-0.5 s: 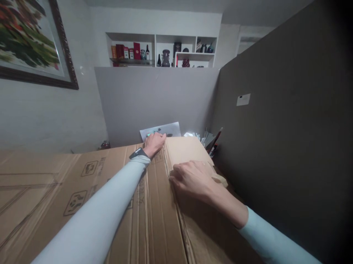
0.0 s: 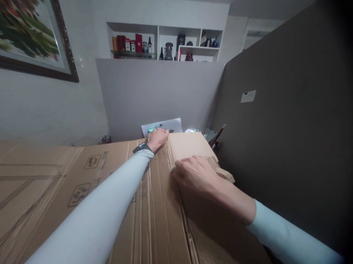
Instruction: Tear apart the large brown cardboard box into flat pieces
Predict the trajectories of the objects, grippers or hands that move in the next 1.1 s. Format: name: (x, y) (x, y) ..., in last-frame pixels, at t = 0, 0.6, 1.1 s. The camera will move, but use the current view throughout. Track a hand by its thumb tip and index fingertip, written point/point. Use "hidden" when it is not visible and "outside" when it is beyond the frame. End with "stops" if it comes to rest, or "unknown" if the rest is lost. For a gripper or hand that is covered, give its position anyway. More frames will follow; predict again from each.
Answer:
large flattened cardboard with QR code: (132, 205) (136, 211) (128, 213)

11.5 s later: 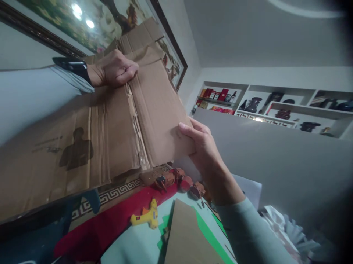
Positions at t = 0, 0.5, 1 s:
large flattened cardboard with QR code: (99, 128) (29, 139) outside
left hand: (137, 71)/(130, 79) (84, 61)/(84, 76) (52, 58)/(47, 72)

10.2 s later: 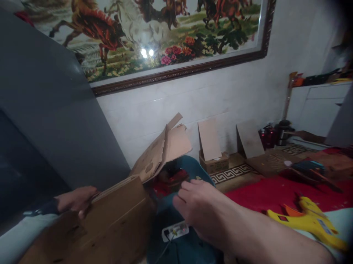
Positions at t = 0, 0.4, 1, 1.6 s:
brown cardboard sheet with Midea logo: hidden (84, 220) (95, 199) (116, 190)
right hand: (186, 211)/(183, 209) (135, 186)/(129, 163) (150, 177)/(157, 167) (196, 159)/(206, 139)

